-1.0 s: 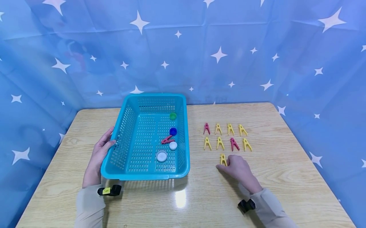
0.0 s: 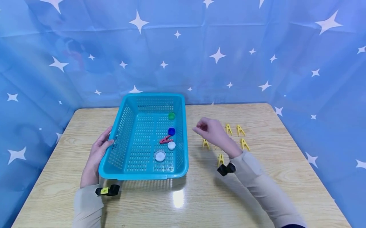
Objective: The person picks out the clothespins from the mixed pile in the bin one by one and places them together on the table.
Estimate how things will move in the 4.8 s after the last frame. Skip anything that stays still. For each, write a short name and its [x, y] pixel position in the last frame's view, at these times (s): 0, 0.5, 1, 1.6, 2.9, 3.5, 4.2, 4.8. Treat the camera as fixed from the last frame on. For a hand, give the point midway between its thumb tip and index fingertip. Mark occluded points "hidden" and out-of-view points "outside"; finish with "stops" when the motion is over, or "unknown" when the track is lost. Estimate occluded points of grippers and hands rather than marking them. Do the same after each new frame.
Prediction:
red clothespin: [166, 140] [166, 140] [166, 140] [166, 140] [164, 139] [166, 137] [145, 135] [145, 133]
right hand: [199, 130] [169, 124] [159, 124] [162, 140] [166, 137] [165, 137] [147, 134] [146, 129]

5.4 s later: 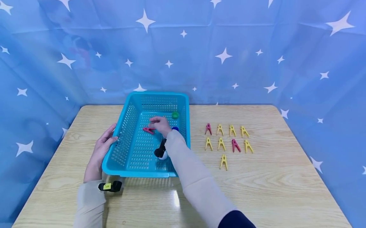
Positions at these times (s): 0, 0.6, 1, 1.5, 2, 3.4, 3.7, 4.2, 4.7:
red clothespin: [149, 130] [149, 129] [149, 129] [148, 128] [142, 116] [184, 104] [204, 109] [230, 122] [238, 142]
right hand: [153, 123] [151, 129] [151, 131] [150, 130] [145, 117] [187, 104] [207, 110] [234, 124] [242, 143]

